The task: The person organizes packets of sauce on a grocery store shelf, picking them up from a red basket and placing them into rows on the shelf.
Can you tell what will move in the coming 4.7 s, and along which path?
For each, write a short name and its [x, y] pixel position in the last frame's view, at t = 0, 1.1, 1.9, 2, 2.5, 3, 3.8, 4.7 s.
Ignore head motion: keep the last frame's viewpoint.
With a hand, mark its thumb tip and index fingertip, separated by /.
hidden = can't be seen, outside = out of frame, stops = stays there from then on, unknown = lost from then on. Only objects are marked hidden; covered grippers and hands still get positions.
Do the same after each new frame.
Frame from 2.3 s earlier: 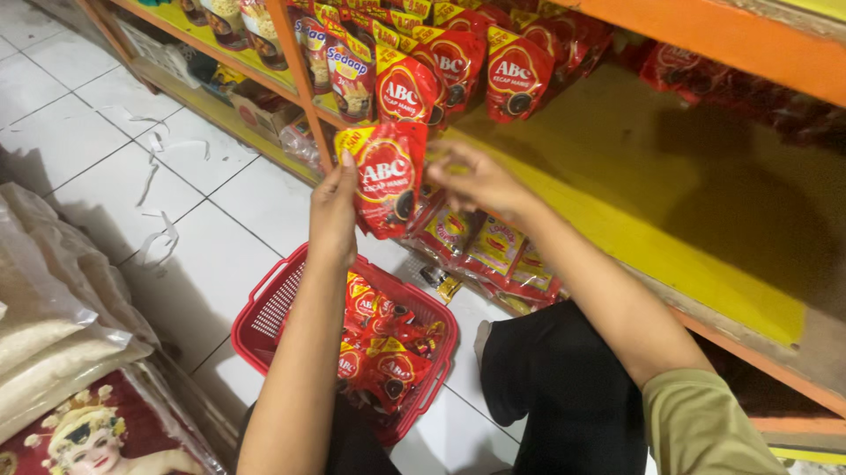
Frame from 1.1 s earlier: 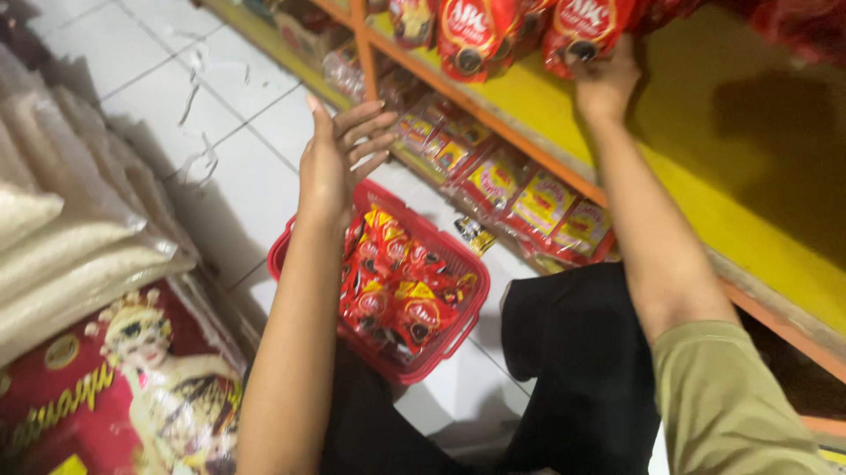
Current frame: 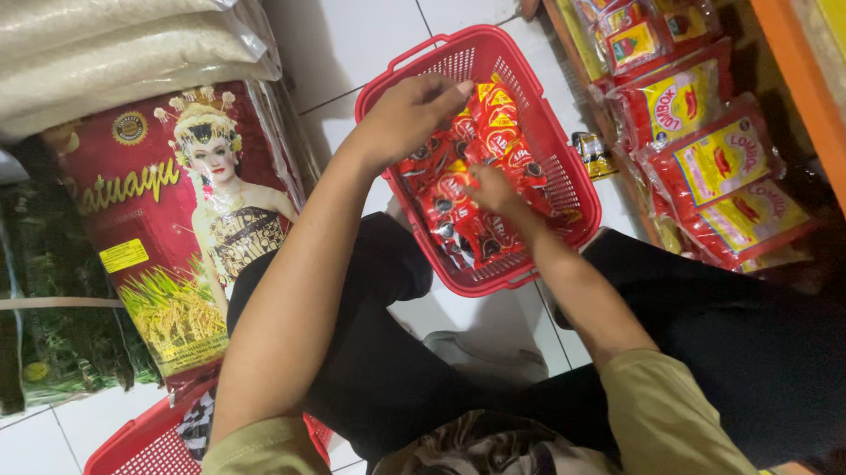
red ABC soy sauce pouch: hidden hidden [590, 156] [634, 152] [735, 101] outside outside outside
red ABC soy sauce pouch: hidden [481, 59] [531, 82] [550, 101] [633, 92] outside outside outside
left hand: [471, 89]/[460, 113] [466, 60]/[457, 62] [521, 63]/[515, 77] [546, 81]/[540, 89] [688, 60]/[637, 60] outside outside outside
right hand: [460, 189]/[465, 172] [534, 131]/[531, 101] [589, 141]/[575, 107] [614, 128]/[619, 84] [706, 30]/outside outside outside outside

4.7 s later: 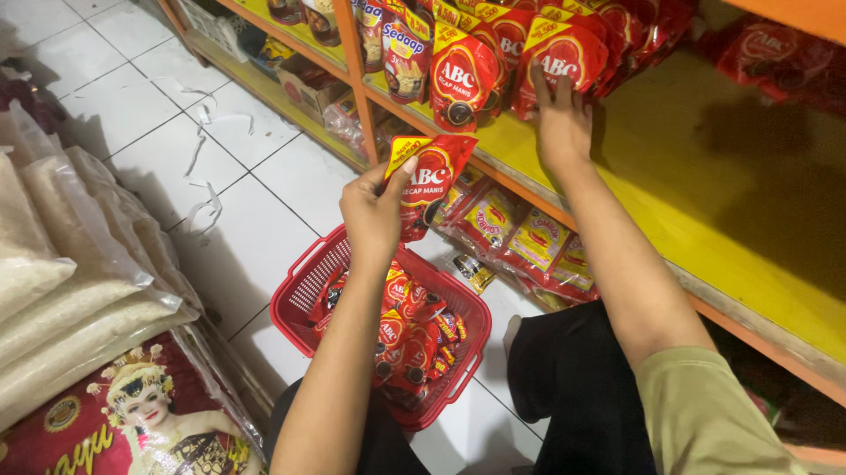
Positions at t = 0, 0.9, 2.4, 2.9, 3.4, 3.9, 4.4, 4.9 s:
red ABC soy sauce pouch: [559, 66] [540, 89] hidden hidden hidden hidden hidden hidden
red ABC soy sauce pouch: [426, 182] [472, 173] [539, 90] stops
red ABC soy sauce pouch: hidden hidden hidden [352, 279] [357, 254] [352, 226] [380, 223] [363, 245]
left hand: [412, 162]/[410, 165] [441, 154]/[447, 148] [311, 257]/[310, 257] [331, 266]/[328, 266] [357, 264]/[342, 248] [335, 229]/[332, 218] [351, 234]/[333, 226] [334, 225]/[342, 224]
right hand: [529, 117]/[536, 61] [496, 148]/[484, 153] [360, 246]/[356, 238] [370, 270]/[364, 265] [350, 240]/[354, 234] [376, 239]/[385, 254] [383, 228]/[381, 213] [374, 234]/[365, 232]

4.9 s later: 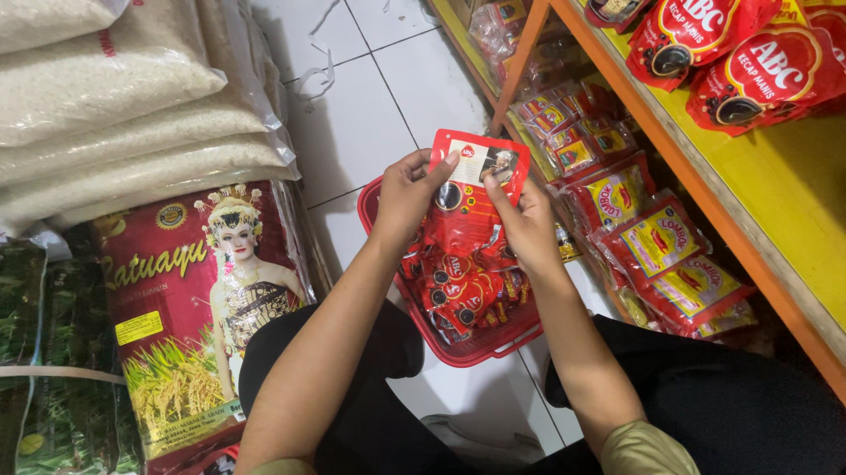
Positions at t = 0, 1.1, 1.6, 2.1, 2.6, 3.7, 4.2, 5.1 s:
red ABC soy sauce pouch: [473, 189] [468, 187] [469, 187] [468, 188] [476, 186] [467, 199] [454, 184] [453, 184]
left hand: [454, 156]/[458, 158] [451, 155]/[452, 154] [452, 156]/[452, 156] [450, 156]/[451, 157] [465, 169]/[435, 141] [468, 173]/[464, 162] [442, 156]/[444, 160] [441, 156]/[442, 158]
right hand: [491, 181]/[481, 176] [486, 182]/[476, 176] [485, 183]/[476, 173] [484, 183]/[474, 173] [487, 183]/[481, 175] [496, 178]/[493, 174] [507, 170]/[502, 162] [504, 175]/[498, 167]

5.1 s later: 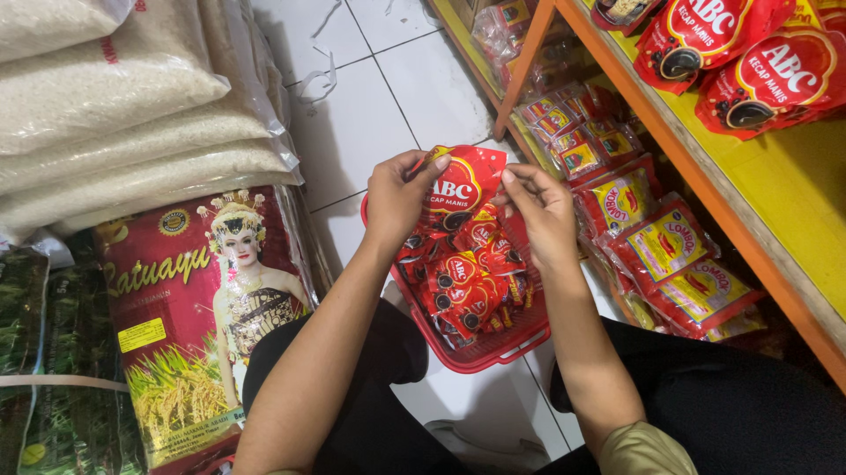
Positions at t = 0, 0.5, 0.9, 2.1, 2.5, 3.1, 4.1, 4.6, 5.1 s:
red ABC soy sauce pouch: [775, 80] [775, 80] [775, 80] [775, 80] [775, 80] [775, 80] [826, 66] outside outside
red ABC soy sauce pouch: [457, 187] [451, 181] [445, 174] [435, 147] [539, 173] [554, 135] [542, 139] [507, 144] [512, 150]
red ABC soy sauce pouch: hidden hidden hidden [572, 160] [621, 145] [644, 140] [623, 146] [587, 156] [591, 165]
left hand: [445, 160]/[446, 162] [440, 155]/[439, 158] [431, 149]/[429, 153] [423, 117]/[418, 128] [553, 113]/[558, 122] [586, 101]/[583, 107] [567, 110]/[561, 114] [531, 119]/[527, 123] [536, 127]/[532, 130]
right hand: [508, 178]/[502, 171] [508, 177]/[499, 172] [444, 212]/[444, 202] [594, 190]/[574, 154] [627, 173]/[628, 133] [673, 152]/[702, 110] [706, 125]/[710, 86] [714, 120]/[722, 80] [681, 140]/[675, 92]

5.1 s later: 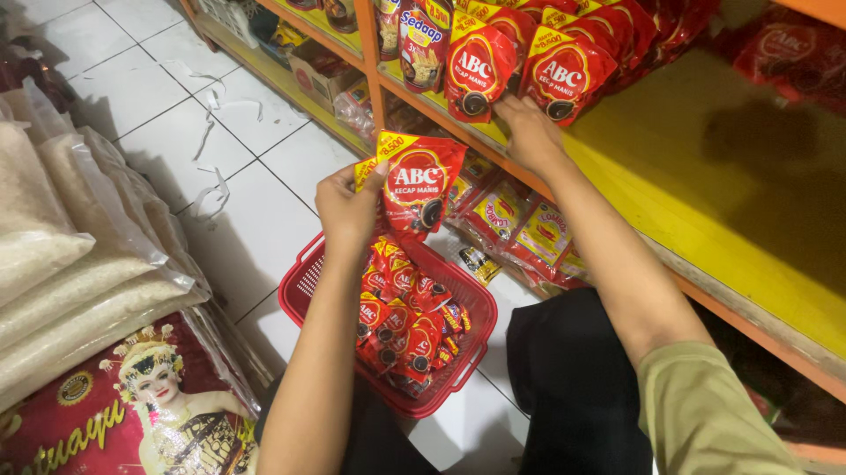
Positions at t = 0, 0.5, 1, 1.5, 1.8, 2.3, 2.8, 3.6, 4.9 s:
red ABC soy sauce pouch: [374, 189] [403, 176] [424, 172] [428, 174] [428, 175] [419, 174] [415, 168] [429, 165] [524, 77]
red ABC soy sauce pouch: [418, 182] [450, 166] [532, 91] [536, 80] [551, 59] stops
red ABC soy sauce pouch: [477, 70] [477, 70] [477, 70] [477, 70] [477, 70] [477, 70] [474, 57] [462, 61] [462, 61]
left hand: [383, 165]/[385, 168] [412, 147]/[418, 149] [409, 146]/[414, 150] [413, 148]/[418, 152] [414, 149]/[418, 154] [403, 148]/[407, 151] [400, 143]/[405, 145] [413, 136]/[421, 139] [511, 118]/[510, 59]
right hand: [518, 138]/[497, 105] [482, 145]/[473, 157] [556, 95]/[575, 80] [515, 129]/[494, 101] [531, 115]/[510, 87] [515, 120]/[510, 101] [477, 114]/[444, 83] [460, 164]/[449, 141] [524, 108]/[545, 100]

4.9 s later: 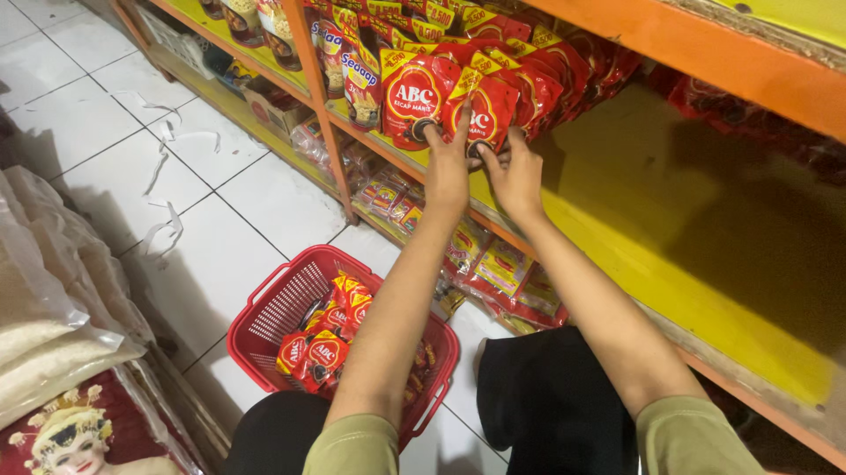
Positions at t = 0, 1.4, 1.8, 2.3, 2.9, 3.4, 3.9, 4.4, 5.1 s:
left hand: [468, 155]/[465, 99] [468, 213]/[469, 136] [470, 220]/[476, 143] [469, 212]/[473, 139] [439, 233]/[432, 171] [331, 319]/[334, 302] [293, 307]/[295, 293] [282, 309]/[282, 294] [282, 307]/[284, 291]
right hand: [480, 146]/[501, 139] [494, 152]/[490, 155] [497, 142]/[503, 113] [499, 137]/[522, 121] [479, 181]/[470, 151] [382, 315]/[363, 293] [400, 313]/[383, 280] [414, 315]/[404, 301] [355, 339]/[355, 321]

